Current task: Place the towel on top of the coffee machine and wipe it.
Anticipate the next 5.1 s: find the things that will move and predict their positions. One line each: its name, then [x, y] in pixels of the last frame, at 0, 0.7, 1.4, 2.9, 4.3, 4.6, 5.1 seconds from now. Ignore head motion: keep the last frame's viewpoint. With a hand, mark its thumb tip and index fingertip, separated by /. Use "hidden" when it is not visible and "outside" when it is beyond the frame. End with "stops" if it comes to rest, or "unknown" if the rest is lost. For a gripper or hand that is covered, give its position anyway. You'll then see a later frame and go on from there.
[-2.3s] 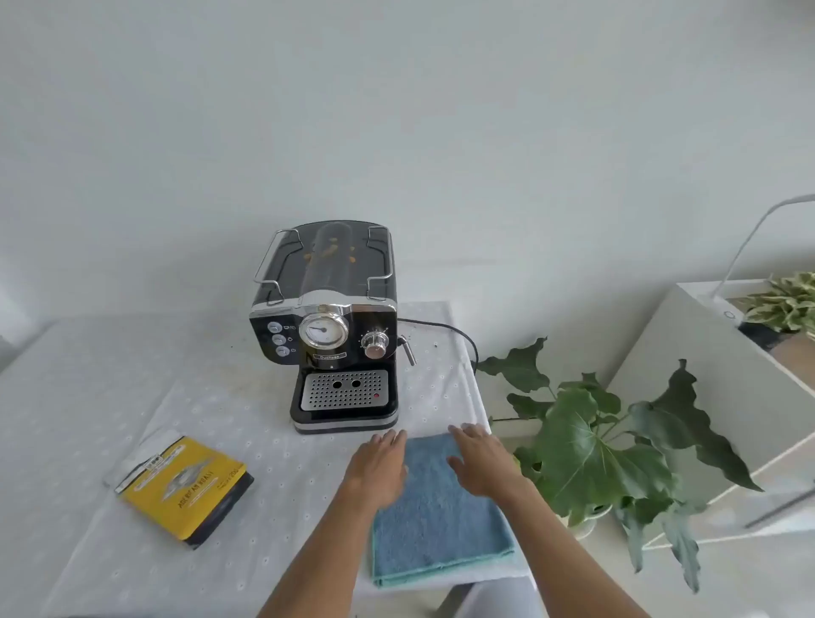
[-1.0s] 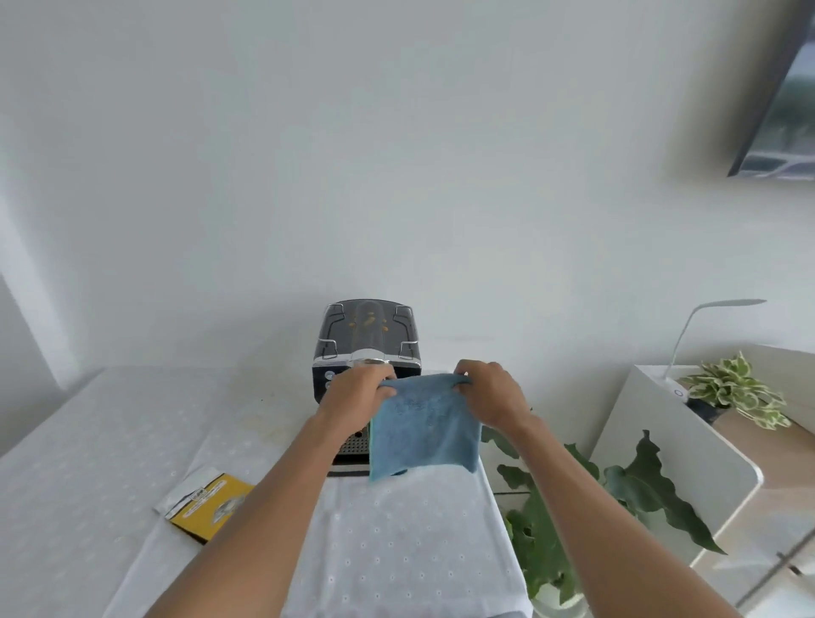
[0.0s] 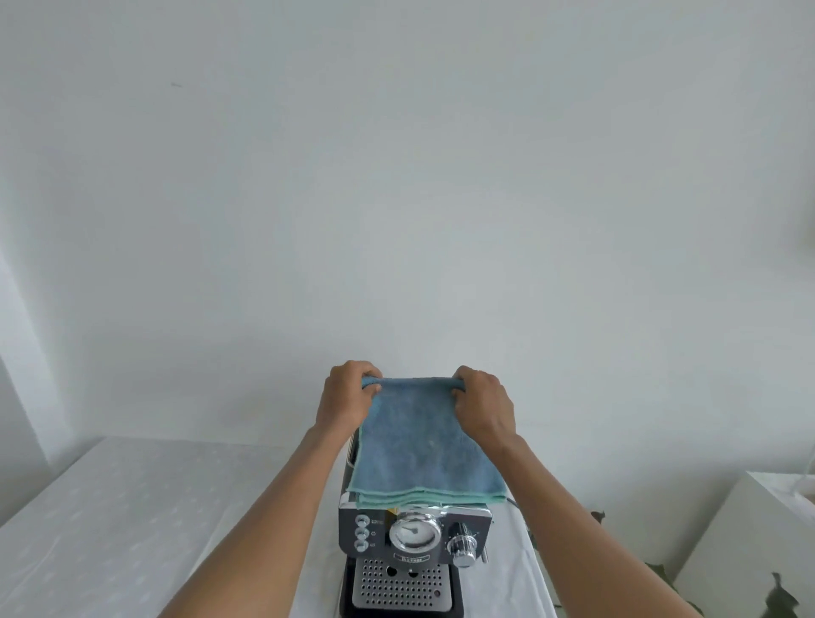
blue microfiber towel: [423, 442] [426, 445] [432, 449] [432, 459] [432, 469] stops
left hand: [374, 387]/[379, 381] [362, 413]/[357, 397] [360, 414]/[360, 392] [353, 422]/[360, 399] stops
right hand: [472, 395]/[463, 396] [396, 431]/[394, 404] [386, 429]/[390, 403] [387, 438]/[397, 408] [395, 444]/[405, 410] [397, 443]/[413, 407] [394, 449]/[420, 413]

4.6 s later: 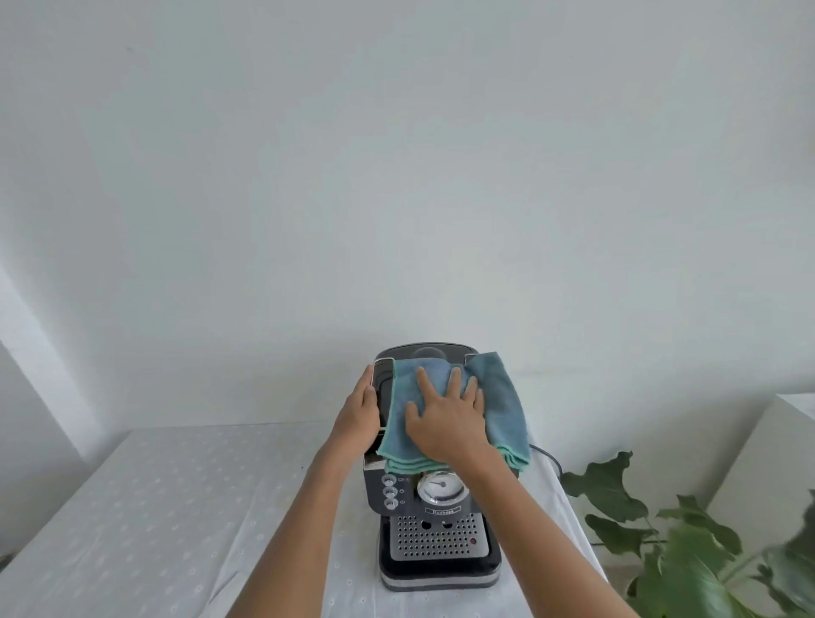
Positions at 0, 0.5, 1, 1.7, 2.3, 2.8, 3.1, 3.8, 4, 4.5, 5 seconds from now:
blue microfiber towel: [453, 415] [454, 422] [457, 407] [458, 412] [458, 399] [456, 397] [459, 411] [454, 398] [456, 416] [459, 399] [451, 373]
right hand: [415, 398]/[427, 362] [413, 405]/[436, 367] [415, 391]/[421, 363] [410, 393]/[413, 364] [414, 379]/[414, 353] [412, 378]/[413, 352] [410, 393]/[411, 366] [393, 386]/[391, 364] [399, 408]/[390, 382] [411, 386]/[413, 359] [413, 356]/[405, 337]

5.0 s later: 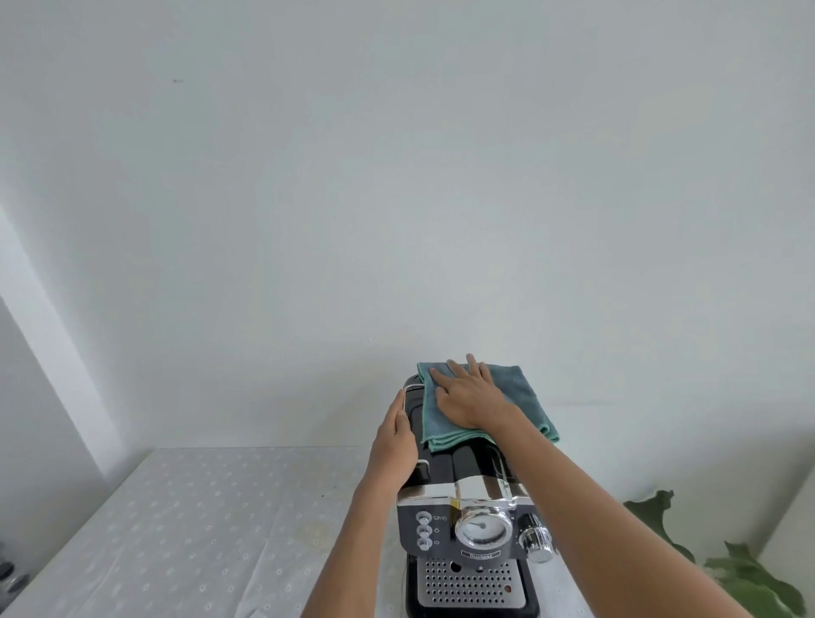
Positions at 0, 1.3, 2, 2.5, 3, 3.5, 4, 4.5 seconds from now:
blue microfiber towel: [484, 404] [482, 421] [489, 449] [501, 462] [497, 465] [518, 433] stops
left hand: [400, 407]/[405, 385] [399, 432]/[398, 408] [399, 439]/[401, 412] [399, 438]/[402, 411] [401, 435]/[402, 407] [408, 417]/[401, 393] stops
right hand: [444, 385]/[435, 363] [424, 420]/[407, 396] [438, 457]/[411, 443] [466, 469]/[438, 447] [452, 466]/[437, 432] [482, 421]/[493, 397] [467, 438]/[474, 399] [466, 433]/[485, 399]

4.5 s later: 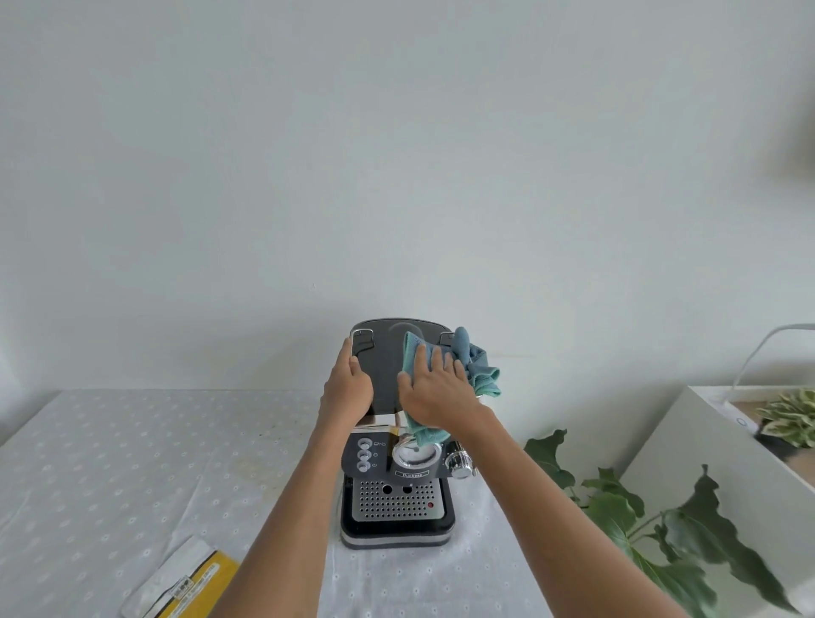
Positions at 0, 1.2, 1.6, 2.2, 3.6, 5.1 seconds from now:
blue microfiber towel: [447, 378] [446, 364] [435, 357] [433, 358] [439, 351] [425, 374]
right hand: [406, 373]/[424, 345] [414, 370]/[421, 340] [393, 361]/[389, 333] [396, 360]/[395, 334] [402, 359]/[408, 332] [459, 356]/[469, 327]

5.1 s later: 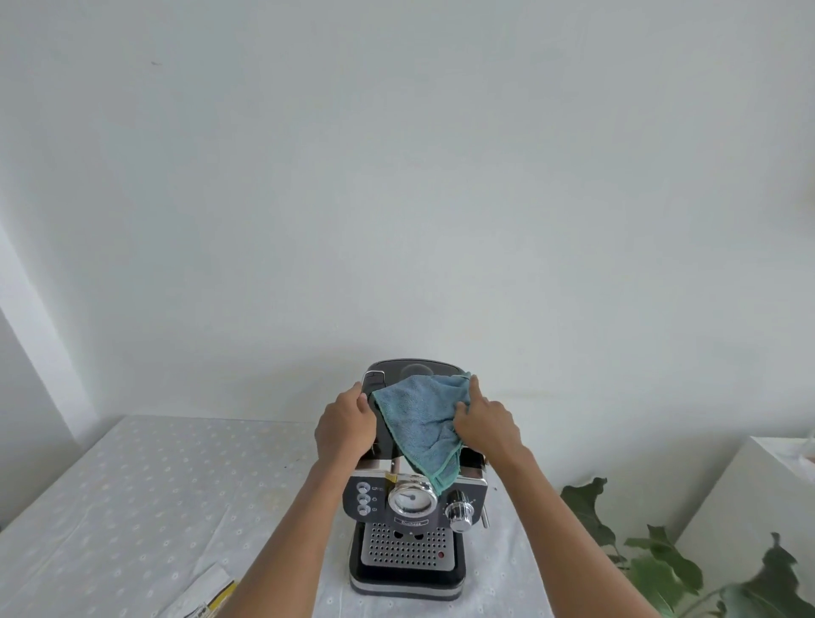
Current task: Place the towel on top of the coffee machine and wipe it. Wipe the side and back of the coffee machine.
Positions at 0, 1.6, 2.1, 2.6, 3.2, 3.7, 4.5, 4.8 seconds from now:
blue microfiber towel: [425, 420] [402, 462] [412, 480] [410, 477] [412, 487] [416, 489] [458, 452] [540, 545]
black and chrome coffee machine: [413, 478] [425, 516] [436, 539] [428, 534] stops
left hand: [359, 393]/[358, 381] [407, 382]/[424, 373] [430, 403]/[450, 392] [418, 399]/[437, 391] [404, 426]/[414, 424] [442, 436]/[405, 439] [428, 369]/[430, 338] [489, 442]/[489, 413]
right hand: [463, 402]/[477, 372] [419, 478]/[504, 497] unknown

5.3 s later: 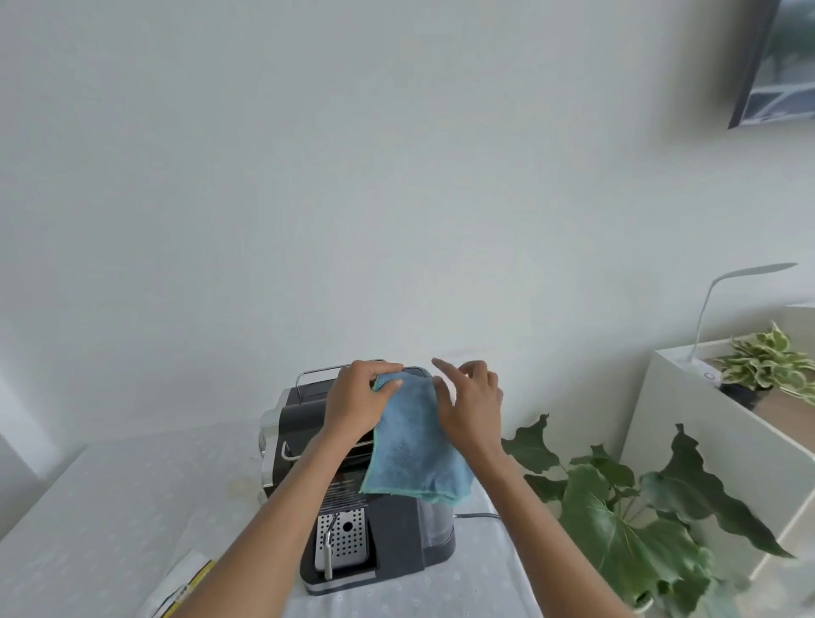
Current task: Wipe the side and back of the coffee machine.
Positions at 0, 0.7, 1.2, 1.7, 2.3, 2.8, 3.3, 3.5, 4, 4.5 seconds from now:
blue microfiber towel: [416, 436] [443, 432] [444, 411] [448, 417] [454, 461] [458, 462] [481, 466] [486, 474] [464, 496] [461, 479]
left hand: [402, 380]/[403, 366] [401, 381]/[396, 358] [411, 390]/[399, 360] [418, 398]/[408, 368] [435, 406]/[417, 373] [452, 406]/[423, 373] stops
right hand: [438, 379]/[436, 361] [445, 384]/[438, 375] [441, 376]/[429, 361] [443, 377]/[425, 372] [452, 423]/[431, 421] [456, 418]/[438, 417] [494, 432]/[479, 437] [497, 447]/[482, 448] [461, 462]/[433, 463] [464, 447]/[437, 447]

